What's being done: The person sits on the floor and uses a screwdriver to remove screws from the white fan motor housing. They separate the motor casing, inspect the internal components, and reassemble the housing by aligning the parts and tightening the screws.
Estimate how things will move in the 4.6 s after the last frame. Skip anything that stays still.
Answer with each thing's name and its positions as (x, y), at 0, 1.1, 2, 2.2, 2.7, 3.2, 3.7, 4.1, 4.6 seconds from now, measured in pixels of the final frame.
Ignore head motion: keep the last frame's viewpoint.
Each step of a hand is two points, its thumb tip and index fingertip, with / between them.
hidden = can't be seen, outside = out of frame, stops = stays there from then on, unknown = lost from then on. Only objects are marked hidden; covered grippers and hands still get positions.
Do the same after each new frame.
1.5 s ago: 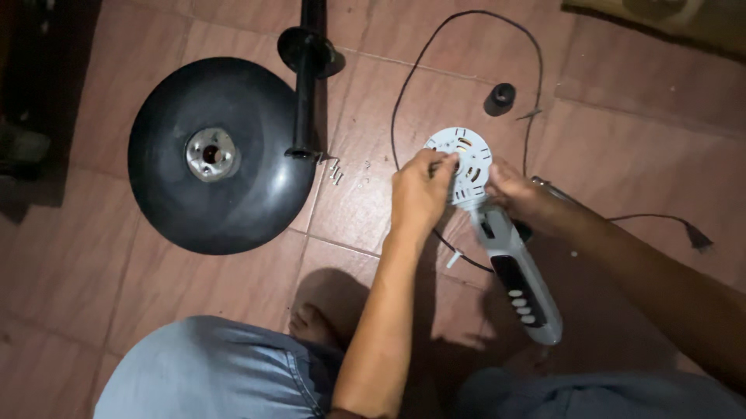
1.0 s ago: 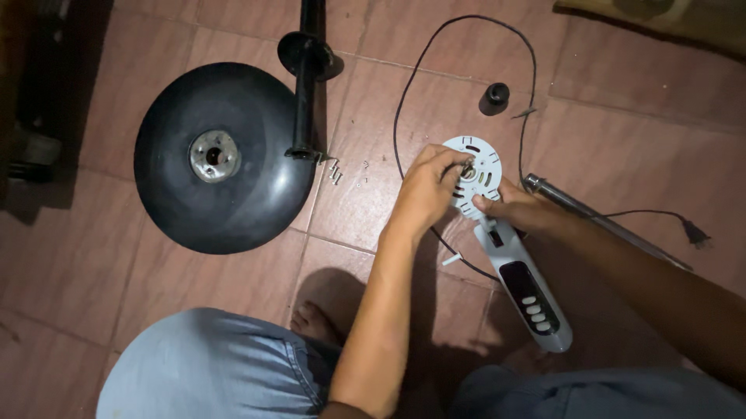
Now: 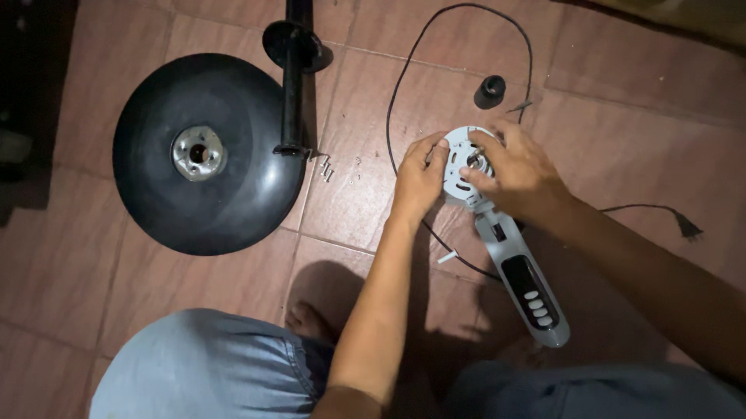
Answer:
screwdriver with black and green handle: (520, 225) (520, 225) (520, 225) (520, 225) (520, 225) (520, 225) (505, 211) (520, 141) (485, 156)
left hand: (444, 144)/(445, 136) (439, 137)/(444, 134) (441, 152)/(437, 145) (442, 159)/(440, 143) (441, 149)/(444, 151) (438, 159)/(439, 149) (435, 159)/(443, 147) stops
right hand: (466, 178)/(475, 138) (470, 166)/(474, 161) (469, 178)/(468, 163) (473, 179)/(470, 161) (473, 180)/(471, 163) (501, 169)/(497, 155) (501, 223)/(497, 204) (513, 159)/(502, 140) (482, 166)/(480, 150)

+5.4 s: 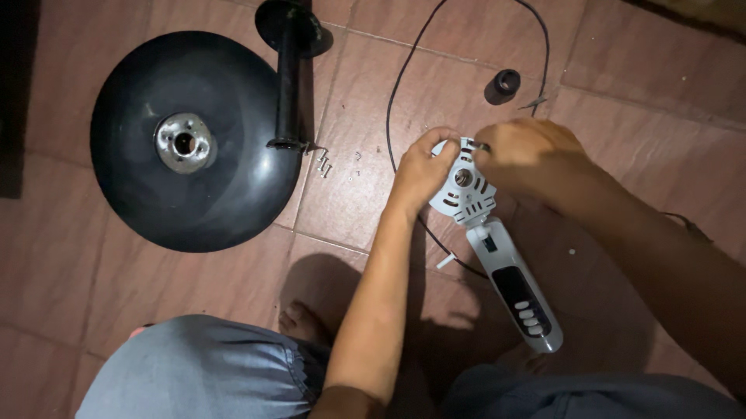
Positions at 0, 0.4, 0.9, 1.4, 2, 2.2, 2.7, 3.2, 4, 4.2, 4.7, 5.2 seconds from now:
screwdriver with black and green handle: (481, 147) (513, 154) (545, 162) (510, 221) hidden hidden hidden hidden hidden (511, 185) (518, 176) (511, 179)
left hand: (453, 140)/(455, 138) (451, 142)/(455, 141) (448, 144)/(451, 141) (443, 132)/(455, 147) (442, 133)/(448, 141) (441, 132)/(449, 143) (439, 129)/(446, 141) (441, 129)/(446, 140) (442, 133)/(447, 140) stops
right hand: (484, 162)/(487, 158) (478, 155)/(474, 154) (515, 156)/(510, 143) (487, 204)/(485, 196) (470, 151)/(461, 137) (474, 153)/(466, 142) (470, 160)/(464, 147) (465, 165)/(456, 148) (489, 206)/(485, 200) (505, 171)/(504, 166) (508, 187)/(496, 179) (497, 186)/(492, 179)

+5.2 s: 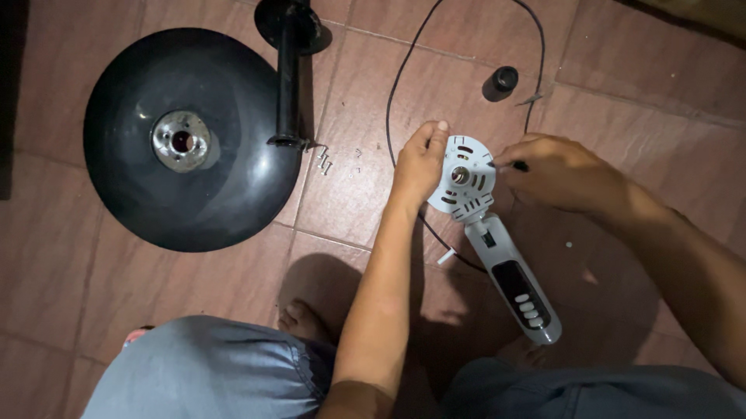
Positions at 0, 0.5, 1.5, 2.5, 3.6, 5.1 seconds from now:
white fan motor housing with control column: (476, 219) (473, 221) (470, 224) (463, 229) stops
screwdriver with black and green handle: (515, 165) (522, 187) (520, 172) (515, 187) hidden (459, 249)
left hand: (443, 125)/(447, 134) (441, 124)/(446, 135) (437, 130)/(448, 142) (442, 137)/(440, 141) (429, 127)/(428, 148) (461, 188)/(451, 161)
right hand: (499, 174)/(492, 168) (496, 175)/(488, 167) (484, 168)/(476, 170) (476, 178)/(470, 181) (471, 195)/(465, 189) (468, 182)/(468, 178)

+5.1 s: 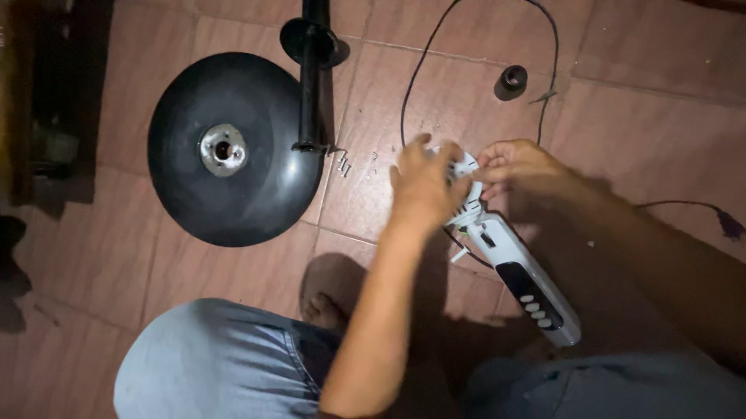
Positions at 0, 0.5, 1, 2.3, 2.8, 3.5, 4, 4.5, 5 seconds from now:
white fan motor housing with control column: (471, 219) (472, 218) (472, 218) (480, 234) (474, 230) (479, 220) (475, 222) (456, 215) (459, 204)
left hand: (465, 180)/(455, 154) (463, 188)/(471, 163) (467, 177)/(466, 160) (468, 174)/(453, 160) (458, 157)/(447, 153) (456, 223)/(439, 217) (456, 219)/(434, 210) (437, 189)/(421, 182) (463, 185)/(450, 178)
right hand: (477, 174)/(478, 170) (481, 169)/(477, 167) (479, 174)/(471, 166) (489, 214)/(491, 210) (483, 210)/(487, 212) (495, 205)/(492, 203) (485, 205)/(483, 205) (479, 205)/(471, 207) (459, 150)/(449, 143)

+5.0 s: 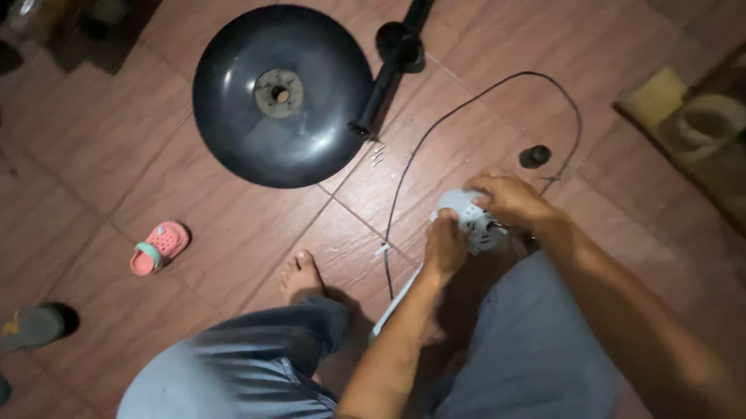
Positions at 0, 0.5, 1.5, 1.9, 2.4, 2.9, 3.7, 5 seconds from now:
white fan motor housing with control column: (449, 244) (451, 247) (452, 251) (455, 253) (454, 251) (453, 254) (459, 253) (463, 255)
left hand: (460, 228)/(453, 218) (458, 209)/(446, 199) (460, 206)/(457, 201) (460, 212)/(456, 208) (460, 209)/(457, 205) (455, 213)/(457, 205) (459, 210)/(458, 201) (460, 216)/(467, 215)
right hand: (476, 200)/(470, 187) (467, 199)/(464, 186) (483, 212)/(462, 205) (480, 216)/(470, 203) (476, 211)/(464, 199) (481, 212)/(466, 201) (472, 207)/(466, 197) (468, 215)/(466, 201)

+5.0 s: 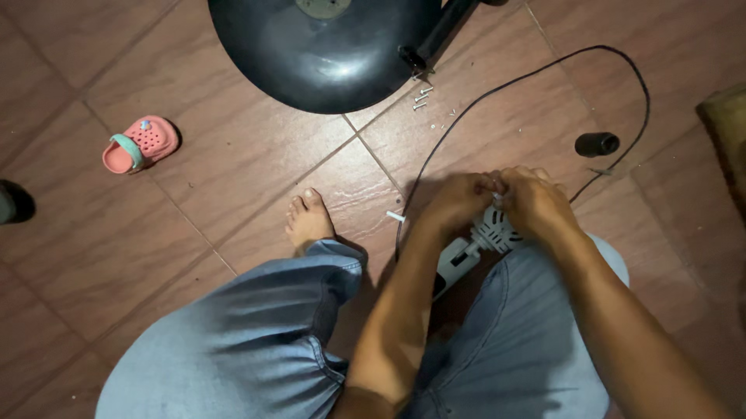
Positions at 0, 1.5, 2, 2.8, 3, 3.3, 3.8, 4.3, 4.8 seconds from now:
left hand: (485, 200)/(491, 200) (485, 204)/(492, 202) (487, 203)/(487, 203) (488, 207)/(495, 204) (487, 208)/(492, 204) (486, 208)/(493, 207) (486, 211)/(492, 211) (501, 220)/(500, 209) (489, 207)/(484, 198)
right hand: (497, 203)/(499, 186) (496, 209)/(498, 199) (495, 209)/(495, 200) (494, 212)/(497, 201) (496, 212)/(498, 205) (495, 212)/(497, 202) (497, 210)/(504, 202) (496, 208)/(500, 198) (493, 201)/(514, 188)

